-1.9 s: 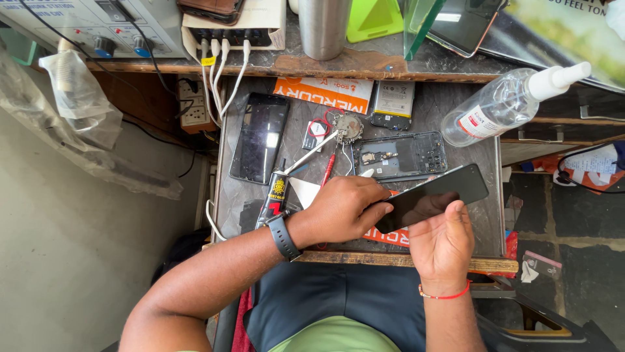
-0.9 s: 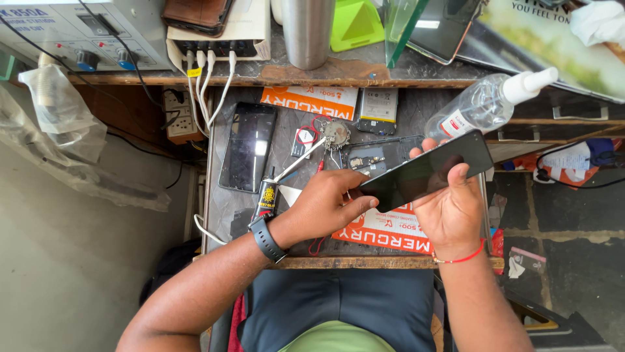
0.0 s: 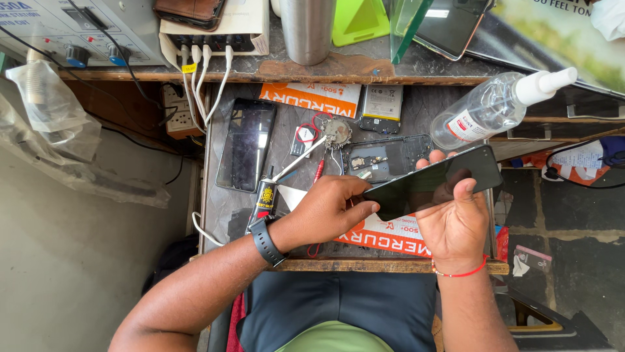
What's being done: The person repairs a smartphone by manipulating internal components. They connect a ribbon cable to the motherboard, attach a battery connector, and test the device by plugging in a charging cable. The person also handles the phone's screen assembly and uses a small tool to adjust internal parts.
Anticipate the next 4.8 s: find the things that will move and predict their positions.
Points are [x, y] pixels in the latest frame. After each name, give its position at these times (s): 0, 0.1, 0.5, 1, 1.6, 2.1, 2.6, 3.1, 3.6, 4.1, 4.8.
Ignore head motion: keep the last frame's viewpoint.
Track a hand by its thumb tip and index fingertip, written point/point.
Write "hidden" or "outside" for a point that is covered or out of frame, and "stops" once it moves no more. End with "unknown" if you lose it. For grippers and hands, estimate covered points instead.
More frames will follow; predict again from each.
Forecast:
smartphone with exposed internals: [433, 183] [433, 183] [431, 183] [417, 177] [414, 176] [414, 177] [422, 175] stops
left hand: [375, 209]/[370, 201] [375, 209]/[370, 202] [377, 208]/[369, 202] [371, 200]/[365, 199] [370, 200]/[366, 197] [371, 203]/[366, 196] [369, 208]/[350, 203] stops
right hand: [470, 183]/[456, 159] [471, 183]/[456, 159] [469, 184]/[454, 159] [455, 185]/[443, 171] [445, 179]/[442, 169] [447, 180]/[443, 178] [455, 176]/[450, 170] [454, 178]/[447, 177] [453, 177]/[445, 174] stops

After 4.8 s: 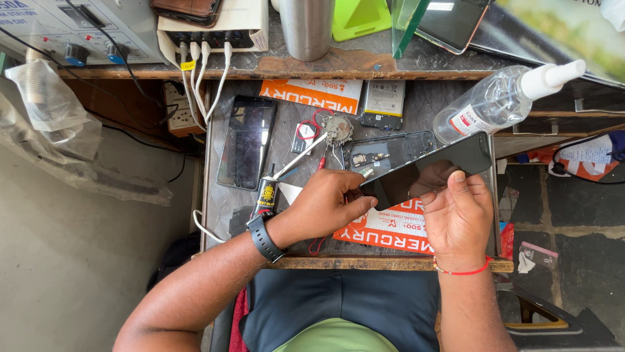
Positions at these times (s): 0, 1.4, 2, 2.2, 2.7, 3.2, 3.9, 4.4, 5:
smartphone with exposed internals: [426, 171] [424, 172] [424, 172] [431, 187] [452, 259] [449, 258] [429, 204] [421, 188] [425, 251]
white charging cable: [203, 229] [203, 229] [204, 229] [207, 230] [219, 225] [215, 225] [207, 237] [206, 235] [234, 216]
left hand: [373, 202]/[354, 199] [372, 205]/[350, 202] [372, 206]/[350, 203] [370, 204]/[370, 193] [365, 225]/[381, 208] [368, 236]/[388, 215] [369, 224]/[373, 212] [371, 218]/[371, 202] [370, 233]/[382, 209]
right hand: [457, 173]/[452, 167] [456, 174]/[451, 169] [456, 173]/[449, 166] [465, 191]/[465, 176] [496, 271]/[494, 266] [493, 270]/[489, 263] [461, 207]/[456, 199] [452, 197]/[453, 180] [465, 255]/[466, 247]

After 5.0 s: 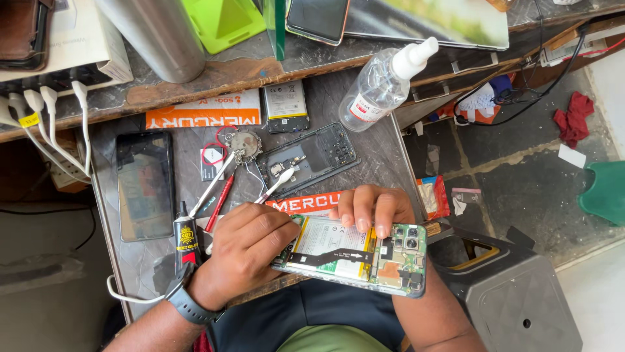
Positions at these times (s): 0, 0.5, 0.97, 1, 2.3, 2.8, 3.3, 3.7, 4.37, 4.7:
smartphone with exposed internals: [350, 254] [343, 212] [332, 186] [331, 186] [329, 186] [325, 187] [324, 187] [325, 188] [332, 198] [331, 200]
white charging cable: [127, 298] [115, 310] [115, 312] [114, 313] [117, 305] [116, 305] [115, 302] stops
left hand: [296, 251]/[297, 226] [294, 243]/[295, 224] [301, 235]/[296, 220] [301, 235]/[296, 220] [298, 229]/[292, 223] [297, 232]/[291, 226] [297, 231]/[290, 226] [298, 231]/[295, 229] [297, 238]/[294, 233] [298, 239]/[295, 232]
right hand: [385, 247]/[385, 237] [371, 204]/[365, 200] [360, 182]/[356, 155] [359, 182]/[354, 154] [356, 179]/[350, 152] [354, 177]/[351, 159] [354, 178]/[352, 160] [356, 185]/[348, 158] [362, 198]/[355, 162] [364, 202]/[354, 174]

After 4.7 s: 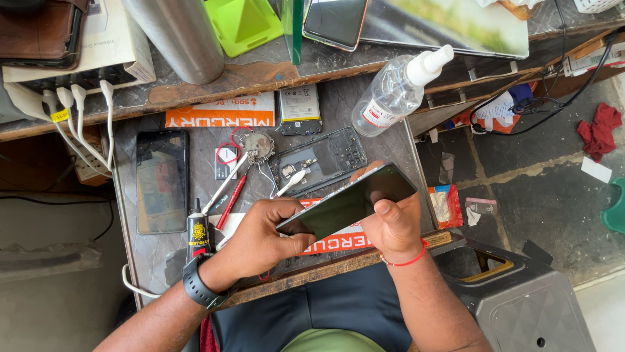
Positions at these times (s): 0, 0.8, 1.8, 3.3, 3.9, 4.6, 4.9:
white charging cable: [135, 288] [138, 291] [127, 303] [131, 299] [132, 297] [128, 298] [133, 294]
right hand: [380, 208]/[370, 179] [384, 204]/[377, 197] [381, 199]/[378, 183] [381, 198]/[380, 182] [381, 199]/[380, 178] [379, 200]/[374, 176] [376, 194]/[366, 168]

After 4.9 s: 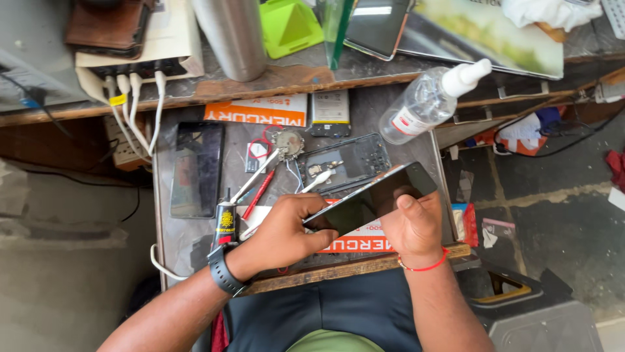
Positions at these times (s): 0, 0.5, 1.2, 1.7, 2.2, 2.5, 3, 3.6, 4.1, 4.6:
smartphone with exposed internals: [370, 201] [370, 195] [380, 187] [369, 191] [368, 194] [367, 194] [366, 195] [366, 194] [366, 194] [361, 189]
left hand: [331, 236]/[324, 228] [335, 223]/[330, 211] [339, 246]/[332, 200] [339, 228]/[338, 190] [337, 235]/[340, 193] [334, 238]/[339, 194] [336, 237]/[339, 193] [335, 236]/[338, 195] [338, 237]/[334, 196] [344, 239]/[333, 189]
right hand: [404, 199]/[395, 174] [402, 192]/[388, 166] [388, 189]/[385, 145] [388, 181]/[382, 160] [388, 183]/[386, 162] [388, 182]/[383, 161] [387, 181]/[383, 160] [387, 181]/[383, 160] [383, 181]/[381, 159] [379, 183]/[376, 161]

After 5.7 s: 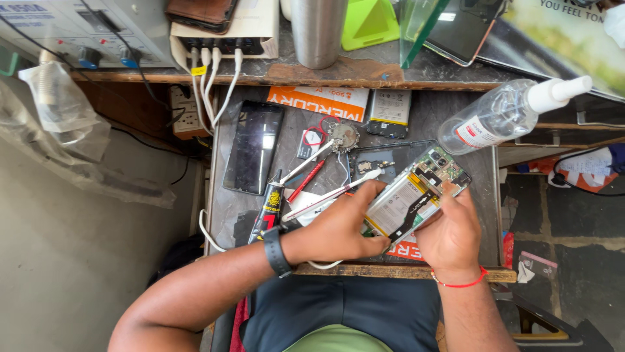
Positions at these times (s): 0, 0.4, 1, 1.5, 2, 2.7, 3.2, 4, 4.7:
smartphone with exposed internals: [415, 197] [428, 231] [449, 220] [431, 226] [446, 249] [422, 210] [425, 205] [422, 205] [428, 222]
white charging cable: [208, 237] [216, 230] [224, 225] [235, 223] [239, 222] [226, 227] [225, 228] [222, 226] [227, 223]
left hand: [388, 241]/[386, 187] [383, 267]/[409, 205] [381, 244]/[390, 224] [372, 233]/[376, 219] [375, 245]/[383, 233] [370, 227]/[362, 217] [370, 223]/[364, 216] [370, 221]/[361, 212] [369, 228]/[369, 218]
right hand: [449, 195]/[434, 160] [458, 241]/[444, 174] [479, 223]/[478, 200] [471, 233]/[472, 221] [480, 271]/[481, 268] [450, 214]/[451, 206] [449, 212]/[455, 199] [446, 214]/[452, 207] [458, 232]/[460, 224]

